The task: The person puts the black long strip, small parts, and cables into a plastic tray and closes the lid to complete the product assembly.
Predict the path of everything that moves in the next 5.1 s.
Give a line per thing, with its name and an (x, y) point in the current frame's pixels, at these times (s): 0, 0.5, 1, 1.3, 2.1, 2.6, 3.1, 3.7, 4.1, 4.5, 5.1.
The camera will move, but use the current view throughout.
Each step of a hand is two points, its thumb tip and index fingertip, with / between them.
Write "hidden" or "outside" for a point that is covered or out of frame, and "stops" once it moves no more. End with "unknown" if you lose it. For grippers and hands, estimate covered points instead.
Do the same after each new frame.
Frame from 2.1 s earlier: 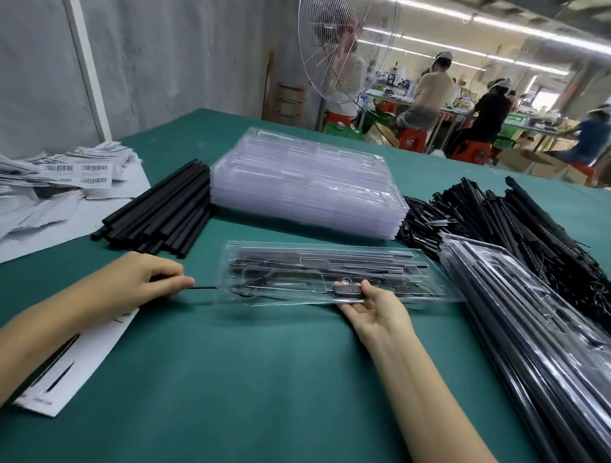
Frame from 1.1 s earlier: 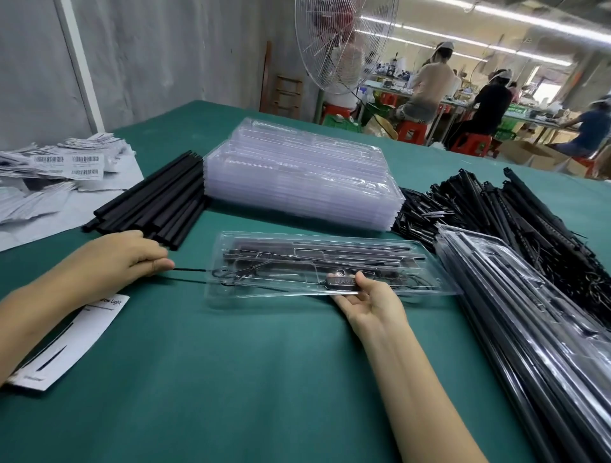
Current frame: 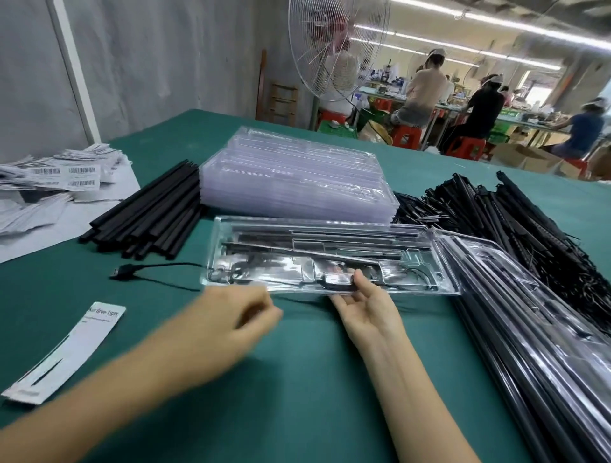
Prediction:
clear plastic clamshell tray with black parts: (327, 256) (340, 251) (349, 255) (352, 257) (353, 253) (352, 254) (353, 253) (351, 262) (354, 262) (351, 261) (349, 260)
black USB cable with inline controller: (224, 274) (234, 266) (237, 260) (238, 259) (249, 256) (252, 252) (250, 251) (242, 267) (247, 265) (258, 263) (257, 262)
left hand: (284, 306)/(270, 324) (342, 257)/(342, 262) (347, 259)/(342, 265) (343, 263)/(346, 269) (355, 264)/(349, 265) (357, 265)/(351, 263) (358, 264)/(351, 265) (340, 276)/(341, 304) (239, 288)/(252, 265) (267, 275)/(274, 260) (241, 261)/(262, 247)

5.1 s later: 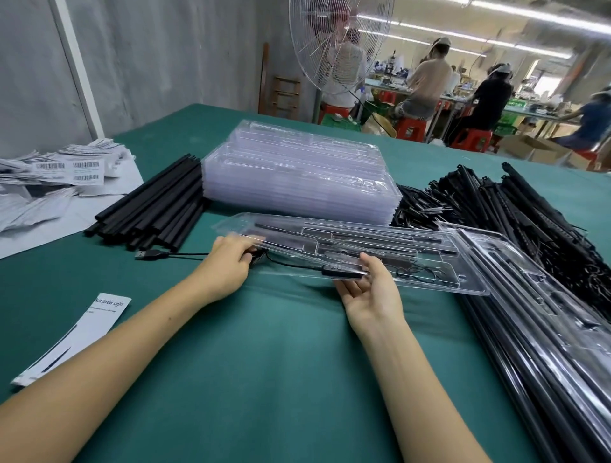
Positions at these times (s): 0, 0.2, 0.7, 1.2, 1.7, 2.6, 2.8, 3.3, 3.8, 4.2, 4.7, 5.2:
clear plastic clamshell tray with black parts: (351, 252) (350, 250) (349, 252) (338, 256) (343, 256) (350, 257) (350, 255) (344, 258) stops
black USB cable with inline controller: (260, 255) (268, 255) (270, 259) (267, 273) (264, 266) (285, 266) (275, 264) (282, 268) (276, 267) (281, 269) (280, 268) (260, 262)
left hand: (244, 253)/(265, 240) (236, 254)/(270, 243) (277, 276)/(260, 228) (282, 302)/(260, 245) (281, 291)/(250, 243) (289, 288)/(283, 239) (277, 282)/(271, 229) (285, 287)/(277, 242) (276, 290)/(277, 240) (279, 292)/(281, 243) (295, 297)/(277, 247) (274, 280)/(279, 302)
right hand: (351, 254)/(352, 257) (352, 255)/(353, 256) (351, 255)/(352, 259) (349, 259)/(350, 261) (349, 260)/(352, 262) (348, 267)/(352, 265) (347, 266)/(352, 264) (352, 258)/(356, 263) (350, 258)/(354, 261) (351, 260)/(355, 263) (351, 261)/(355, 264) (338, 266)/(349, 262)

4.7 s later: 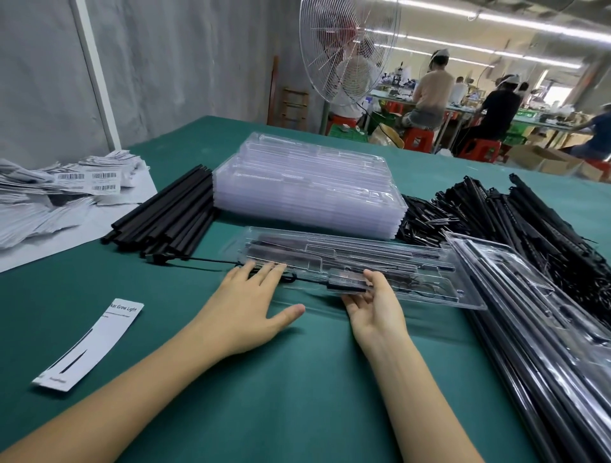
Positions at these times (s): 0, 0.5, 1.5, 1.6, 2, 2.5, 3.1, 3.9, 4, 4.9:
clear plastic clamshell tray with black parts: (351, 266) (349, 267) (347, 260) (348, 260) (353, 252) (351, 248) (358, 249) (361, 253) (359, 254) (344, 265)
black USB cable with inline controller: (286, 277) (267, 270) (258, 270) (257, 271) (261, 262) (261, 260) (267, 252) (268, 253) (266, 254) (255, 258)
left hand: (301, 305)/(283, 256) (281, 288)/(285, 310) (342, 265)/(341, 272) (343, 266)/(340, 271) (347, 260)/(345, 265) (345, 259)/(341, 264) (348, 257)/(353, 264) (347, 263)/(345, 266) (347, 263)/(342, 266) (323, 257)/(319, 259)
right hand: (357, 271)/(360, 274) (344, 275)/(354, 272) (334, 273)/(338, 272) (336, 274)/(338, 274) (339, 267)/(348, 258) (338, 266)/(347, 260) (337, 265)/(343, 258) (336, 268)/(343, 260) (336, 268)/(344, 261) (349, 262)/(352, 264)

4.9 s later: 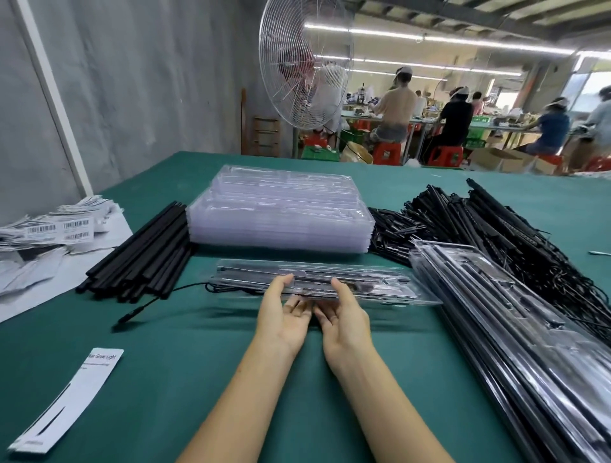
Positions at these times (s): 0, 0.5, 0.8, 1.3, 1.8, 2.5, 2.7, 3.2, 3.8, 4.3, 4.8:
clear plastic clamshell tray with black parts: (320, 284) (318, 287) (318, 287) (315, 274) (296, 269) (290, 267) (290, 266) (293, 263) (297, 264) (304, 272) (299, 266)
black USB cable with inline controller: (234, 288) (242, 310) (255, 310) (242, 310) (244, 309) (249, 308) (252, 308) (245, 304) (249, 306) (256, 310) (253, 306)
left hand: (300, 279)/(296, 281) (323, 340)/(329, 345) (285, 249)/(282, 257) (295, 236)/(281, 259) (286, 220)/(262, 246) (281, 214)/(259, 244) (281, 214)/(260, 245) (276, 213)/(254, 237) (283, 213)/(258, 238) (301, 216)/(277, 237) (292, 211)/(266, 235)
right hand: (325, 280)/(328, 282) (339, 282)/(332, 292) (333, 282)/(331, 292) (313, 287)/(321, 281) (297, 287)/(312, 283) (299, 276)/(313, 275) (301, 275)/(316, 273) (299, 277)/(307, 273) (305, 278)/(314, 274) (320, 284)/(334, 285) (314, 275)/(325, 278)

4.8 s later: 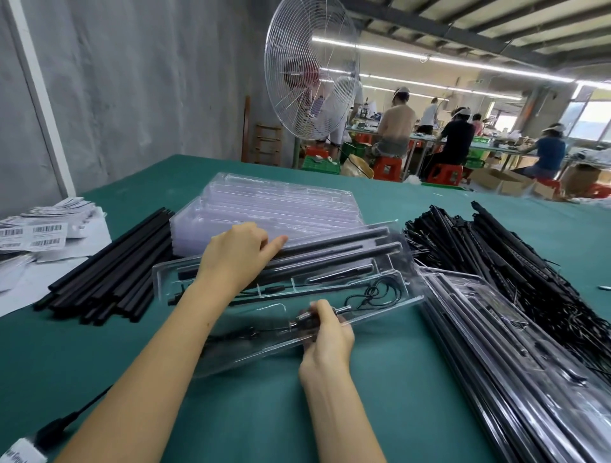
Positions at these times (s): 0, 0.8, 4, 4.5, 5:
clear plastic clamshell tray with black parts: (290, 292) (236, 308) (495, 320) stops
black USB cable with inline controller: (234, 337) (180, 335) hidden hidden hidden
left hand: (286, 230)/(256, 256) (245, 254)/(203, 267) (307, 231)/(305, 235) (257, 224)/(257, 225) (240, 217)/(258, 219)
right hand: (306, 304)/(318, 307) (366, 332)/(369, 324) (307, 311)/(299, 315) (306, 278)/(286, 288) (331, 283)/(327, 280)

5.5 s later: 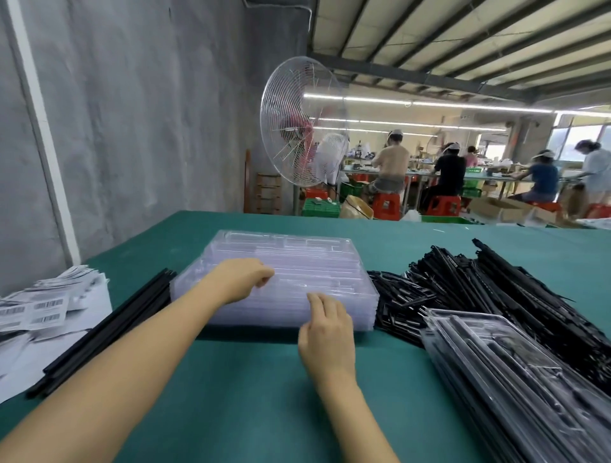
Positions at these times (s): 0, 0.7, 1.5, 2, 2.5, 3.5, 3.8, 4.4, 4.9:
empty clear plastic clamshell tray: (281, 264) (282, 257) (275, 249) (271, 168) (294, 269) (267, 440) (265, 432) (269, 423) (269, 426)
left hand: (243, 274)/(260, 281) (249, 254)/(266, 261) (256, 241)/(276, 239) (244, 152)/(256, 150) (240, 296)/(245, 297) (166, 357)/(148, 380) (121, 346)/(116, 366) (162, 344)/(148, 338) (136, 362)/(141, 341)
right hand: (308, 339)/(309, 306) (281, 344)/(280, 311) (274, 315)/(285, 283) (273, 318)/(282, 283) (332, 286)/(328, 273) (367, 388)/(368, 372) (362, 383)/(364, 367) stops

